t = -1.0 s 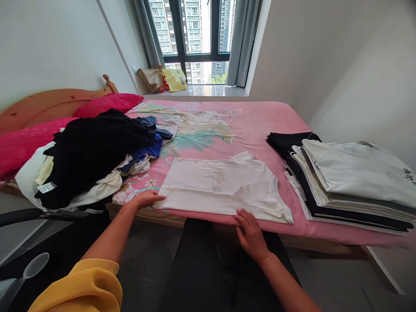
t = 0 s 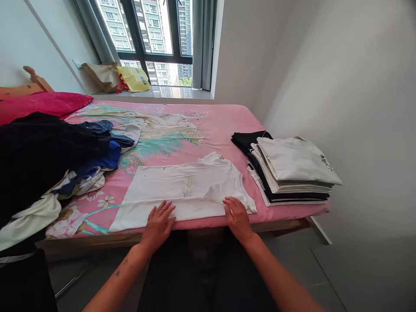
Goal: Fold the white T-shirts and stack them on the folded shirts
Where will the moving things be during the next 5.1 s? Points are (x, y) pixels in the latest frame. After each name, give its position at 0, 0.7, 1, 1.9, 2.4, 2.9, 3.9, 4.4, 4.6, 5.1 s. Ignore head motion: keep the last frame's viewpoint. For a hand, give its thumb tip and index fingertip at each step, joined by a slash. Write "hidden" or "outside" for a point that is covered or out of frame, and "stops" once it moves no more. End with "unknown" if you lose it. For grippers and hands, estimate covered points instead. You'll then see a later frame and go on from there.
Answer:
white T-shirt with black characters: (188, 192) (188, 192) (188, 192) (188, 192) (189, 193) (183, 186) (182, 201) (186, 196) (185, 193) (189, 195)
left hand: (175, 218)/(178, 208) (220, 206)/(217, 190) (219, 203)/(216, 189) (152, 171)/(148, 166) (144, 173)/(146, 168) (137, 172)/(139, 173) (180, 211)/(182, 194) (216, 171)/(219, 176) (218, 167)/(220, 173) (226, 196)/(228, 184)
right hand: (225, 207)/(221, 202) (220, 195)/(220, 186) (218, 193)/(223, 182) (224, 172)/(225, 168) (214, 157)/(219, 157) (219, 156)/(221, 149) (229, 190)/(228, 187) (228, 188)/(225, 186) (216, 193)/(211, 184) (234, 179)/(232, 170)

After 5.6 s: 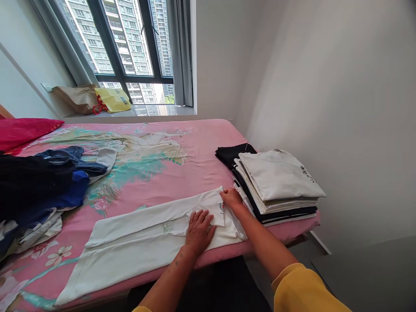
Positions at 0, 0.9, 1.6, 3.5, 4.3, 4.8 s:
left hand: (213, 226)/(214, 216) (188, 221)/(192, 215) (81, 242)/(87, 238) (92, 239)/(84, 251) (91, 242)/(88, 253) unknown
right hand: (221, 191)/(223, 196) (206, 205)/(205, 198) (201, 213)/(207, 200) (204, 213)/(215, 197) (251, 227)/(246, 221) (248, 227)/(244, 228)

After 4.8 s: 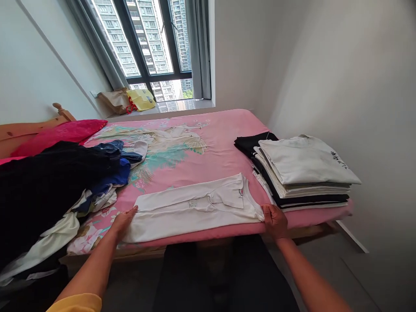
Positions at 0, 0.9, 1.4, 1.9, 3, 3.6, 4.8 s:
white T-shirt with black characters: (195, 208) (218, 198) (220, 197) (222, 197) (223, 200) (223, 200) (217, 203)
right hand: (265, 207)/(261, 209) (267, 205)/(264, 207) (267, 205)/(265, 208) (268, 205)/(265, 208) (243, 194)/(237, 192) (232, 195)/(229, 186) (230, 194)/(228, 187)

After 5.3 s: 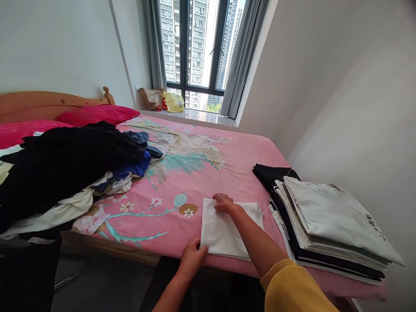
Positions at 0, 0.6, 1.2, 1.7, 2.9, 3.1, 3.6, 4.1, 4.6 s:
white T-shirt with black characters: (229, 228) (226, 179) (210, 207) (210, 207) (211, 229) stops
left hand: (207, 246)/(208, 246) (208, 169)/(201, 167) (187, 236)/(193, 234) (194, 231)/(189, 236) (192, 263)/(186, 258) (178, 265)/(175, 262) (202, 253)/(203, 232) (189, 195)/(186, 200) (192, 197)/(189, 196)
right hand: (218, 207)/(213, 198) (245, 162)/(241, 156) (239, 224)/(234, 219) (235, 226)/(238, 230) (238, 259)/(238, 269) (249, 266)/(250, 279) (223, 246)/(224, 231) (242, 227)/(241, 222) (242, 226)/(242, 221)

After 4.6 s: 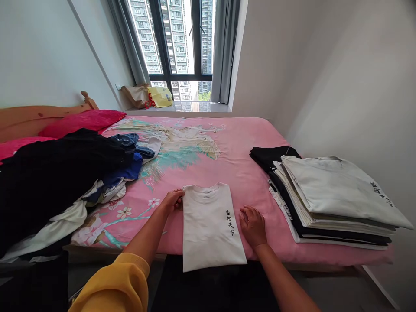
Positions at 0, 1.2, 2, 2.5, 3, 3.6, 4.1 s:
white T-shirt with black characters: (211, 225) (211, 224) (211, 224) (211, 224) (211, 224) (212, 230) (213, 256)
left hand: (187, 193)/(184, 193) (186, 204)/(192, 201) (195, 203)/(189, 192) (200, 230)/(201, 214) (185, 268)/(179, 255) (198, 274)/(198, 274) (198, 310)/(200, 291)
right hand: (242, 214)/(241, 210) (244, 212)/(243, 206) (218, 199)/(225, 189) (223, 226)/(223, 210) (254, 261)/(253, 250) (244, 267)/(240, 268) (253, 295)/(248, 288)

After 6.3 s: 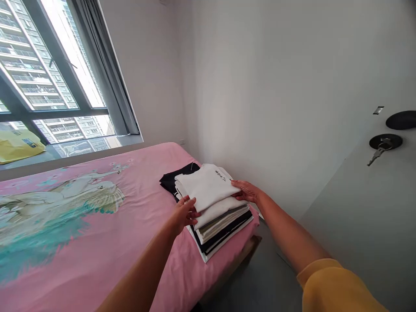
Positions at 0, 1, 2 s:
white T-shirt with black characters: (207, 185) (213, 189) (214, 190)
left hand: (197, 196)/(195, 195) (206, 215)/(201, 207) (198, 225)/(204, 224)
right hand: (230, 183)/(229, 182) (244, 191)/(244, 184) (250, 197)/(244, 193)

